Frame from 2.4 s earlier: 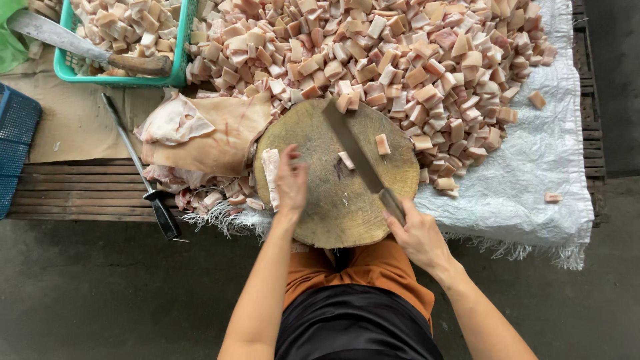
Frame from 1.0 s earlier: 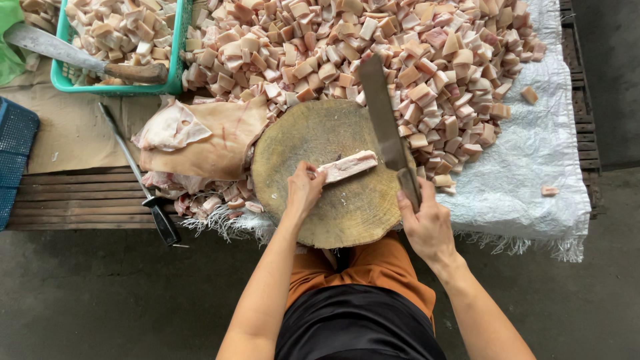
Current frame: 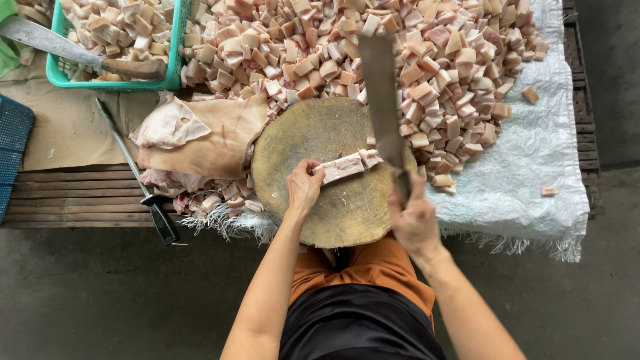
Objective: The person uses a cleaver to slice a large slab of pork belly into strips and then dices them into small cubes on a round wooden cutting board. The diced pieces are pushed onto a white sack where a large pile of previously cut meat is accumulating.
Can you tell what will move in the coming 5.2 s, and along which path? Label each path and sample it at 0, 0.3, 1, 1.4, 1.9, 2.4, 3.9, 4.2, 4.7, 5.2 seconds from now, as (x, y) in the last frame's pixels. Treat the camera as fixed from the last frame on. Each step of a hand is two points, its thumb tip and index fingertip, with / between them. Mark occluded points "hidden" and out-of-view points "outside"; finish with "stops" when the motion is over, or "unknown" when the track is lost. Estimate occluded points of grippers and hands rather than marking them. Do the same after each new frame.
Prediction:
steel cleaver: (386, 115) (371, 156) (375, 146) (361, 163) (397, 107) (387, 141) (396, 150) (385, 150) (386, 145) (391, 143)
pale pork belly slab: (170, 124) (170, 124) (170, 124) (170, 124) (170, 124) (170, 124) (170, 124) (158, 130) (119, 112) (275, 175)
left hand: (320, 170)/(317, 166) (318, 169)/(316, 167) (327, 166)/(323, 165) (333, 166)/(329, 165) (340, 163)/(336, 162) (334, 164)/(334, 160) (193, 109)/(188, 98) (196, 147)/(160, 129) (143, 114)/(141, 114) (299, 119)/(297, 122)
right hand: (390, 191)/(398, 184) (387, 201)/(394, 191) (390, 197)/(397, 193) (377, 206)/(389, 202) (393, 199)/(403, 190) (396, 196)/(399, 195) (404, 201)/(410, 191) (394, 199)/(406, 191) (396, 192)/(407, 184) (399, 190)/(412, 185)

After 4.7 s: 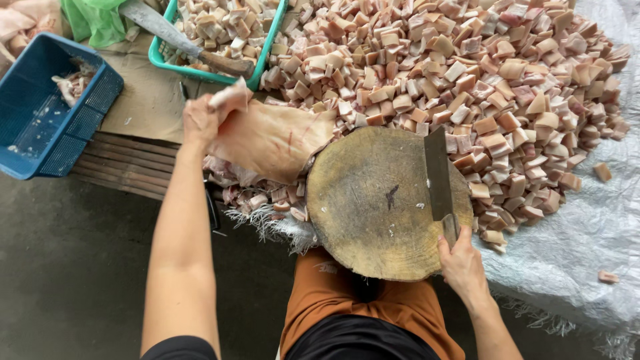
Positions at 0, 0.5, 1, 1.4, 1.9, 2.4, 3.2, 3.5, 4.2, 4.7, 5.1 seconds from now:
steel cleaver: (440, 188) (447, 188) (448, 186) (446, 187) (450, 186) (416, 169) (389, 182) (390, 171) (407, 160) (409, 207) (422, 188)
pale pork belly slab: (226, 104) (354, 189) (395, 191) (369, 207) (418, 215) (374, 195) (365, 199) (366, 198) (377, 200) (379, 209) (377, 210)
left hand: (222, 107)/(220, 106) (365, 144)/(360, 146) (361, 177)/(348, 171) (338, 222)/(326, 223) (403, 196)/(399, 149) (354, 190)/(342, 158) (361, 196)/(345, 158) (371, 173)/(369, 147) (375, 182)/(384, 178) (369, 194)/(374, 189) (363, 195)/(373, 192)
right hand: (441, 237)/(453, 231) (445, 235)/(459, 234) (444, 234)/(455, 230) (441, 234)/(454, 230) (444, 234)/(455, 230) (419, 229)/(428, 219) (394, 223)/(414, 197) (397, 217)/(413, 205) (419, 204)/(428, 199) (417, 259)/(429, 249) (415, 251)/(429, 246)

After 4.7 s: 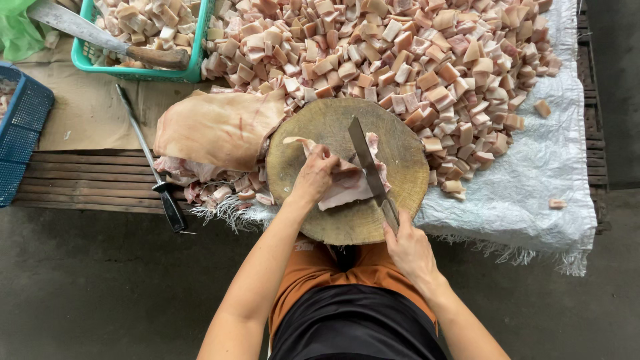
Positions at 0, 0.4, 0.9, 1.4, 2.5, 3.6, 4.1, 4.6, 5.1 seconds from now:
steel cleaver: (371, 172) (379, 152) (358, 124) (409, 144) (425, 158) (418, 100) (418, 108) (389, 149) (407, 147)
pale pork belly slab: (343, 180) (341, 181) (337, 178) (314, 171) (303, 148) stops
ragged pork belly strip: (378, 160) (378, 160) (378, 160) (378, 160) (381, 141) (374, 151) (371, 156) (354, 154) (375, 158)
left hand: (332, 168)/(337, 162) (327, 169)/(335, 164) (330, 185)/(333, 187) (308, 147)/(311, 147) (354, 149)/(354, 158) (350, 153)/(343, 153) (355, 157)/(348, 155) (344, 149)/(341, 145) (356, 157)/(354, 153)
right hand: (386, 220)/(396, 209) (383, 213)/(396, 205) (367, 173)/(380, 167) (412, 203)/(416, 196) (421, 207)/(430, 206) (414, 182)/(420, 174) (417, 179)/(426, 175) (399, 196)/(410, 191) (415, 195)/(422, 187)

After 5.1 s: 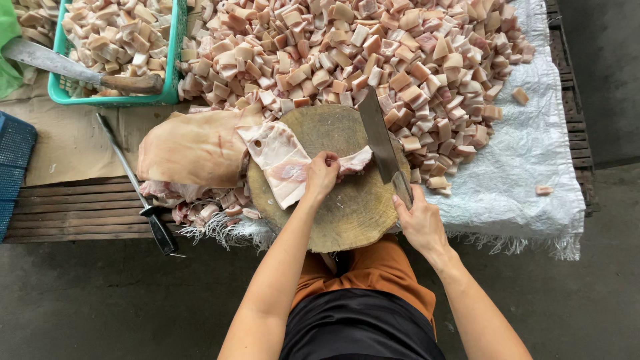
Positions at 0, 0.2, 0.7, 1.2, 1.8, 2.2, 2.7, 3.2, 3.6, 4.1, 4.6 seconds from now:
steel cleaver: (383, 148) (392, 101) (380, 144) (356, 161) (359, 145) (376, 99) (340, 137) (414, 131) (414, 153) (411, 153) (409, 148)
handful of diced pork: hidden hidden hidden hidden hidden hidden (368, 142) (366, 145) (382, 141) hidden hidden
left hand: (338, 160)/(337, 157) (345, 164)/(335, 156) (342, 164)/(334, 153) (342, 167)/(336, 158) (338, 169)/(337, 156) (327, 163)/(321, 150) (339, 167)/(338, 155) (370, 175)/(358, 131) (382, 153)/(387, 139) (312, 55)/(299, 29) (272, 165)/(263, 170)
right hand: (395, 195)/(402, 187) (400, 191)/(409, 184) (391, 190)/(396, 187) (369, 205)/(384, 194) (372, 190)/(383, 185) (388, 195)/(397, 188) (353, 182)/(368, 174) (404, 189)/(413, 186) (405, 202)/(413, 203) (404, 204)/(413, 202) (404, 200)/(415, 197)

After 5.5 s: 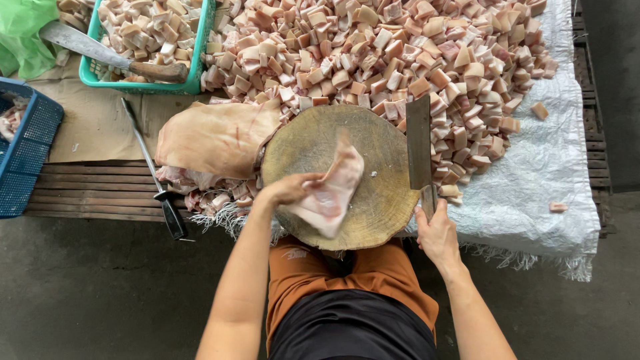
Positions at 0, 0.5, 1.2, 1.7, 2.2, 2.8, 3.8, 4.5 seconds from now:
steel cleaver: (421, 156) (374, 157) (363, 161) (363, 151) (352, 123) (396, 142) (406, 161) (407, 160)
pale pork belly slab: (330, 190) (332, 176) (332, 177) (323, 177) (320, 179) (317, 180) (300, 182) (300, 182)
triangular pork belly strip: hidden hidden hidden (350, 145) (350, 145) (350, 145) (377, 168) (376, 145)
left hand: (304, 200)/(325, 175) (317, 160)/(310, 159) (313, 166)/(314, 156) (303, 167)/(303, 155) (303, 168)/(304, 157) (306, 155)/(301, 143) (375, 158)/(377, 148) (355, 146)/(353, 140)
right hand: (417, 208)/(428, 205) (385, 212)/(393, 209) (376, 208)/(389, 198) (378, 198)/(390, 189) (368, 186)/(377, 175) (397, 199)/(406, 195) (405, 208)/(416, 205) (408, 208)/(417, 205)

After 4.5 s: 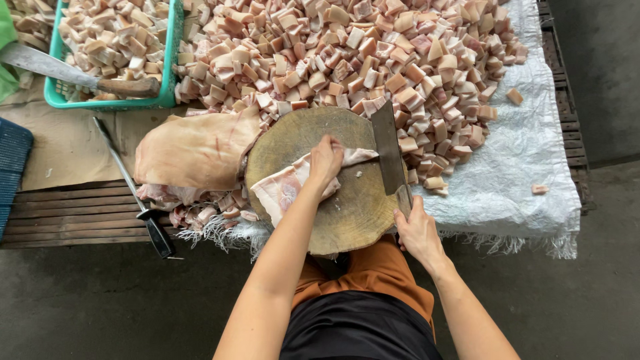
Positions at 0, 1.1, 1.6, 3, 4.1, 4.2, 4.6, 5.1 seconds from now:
steel cleaver: (391, 160) (355, 155) (377, 109) (360, 156) (405, 154) (405, 155) (327, 171) (342, 101)
pale pork belly slab: (287, 189) (287, 189) (287, 189) (287, 189) (287, 189) (287, 189) (300, 192) (307, 191)
triangular pork belly strip: (355, 156) (337, 156) (336, 157) (343, 163) hidden hidden hidden hidden
left hand: (338, 148)/(336, 142) (332, 155)/(331, 151) (331, 153)/(331, 155) (340, 169)/(337, 166) (339, 75)/(337, 61) (303, 111)/(298, 99) (297, 170)/(293, 167) (299, 172)/(294, 167)
right hand: (396, 209)/(405, 204) (370, 202)/(381, 190) (385, 190)/(395, 176) (378, 198)/(387, 194) (405, 203)/(416, 196) (405, 202)/(414, 198) (349, 220)/(356, 205) (340, 196)/(347, 185)

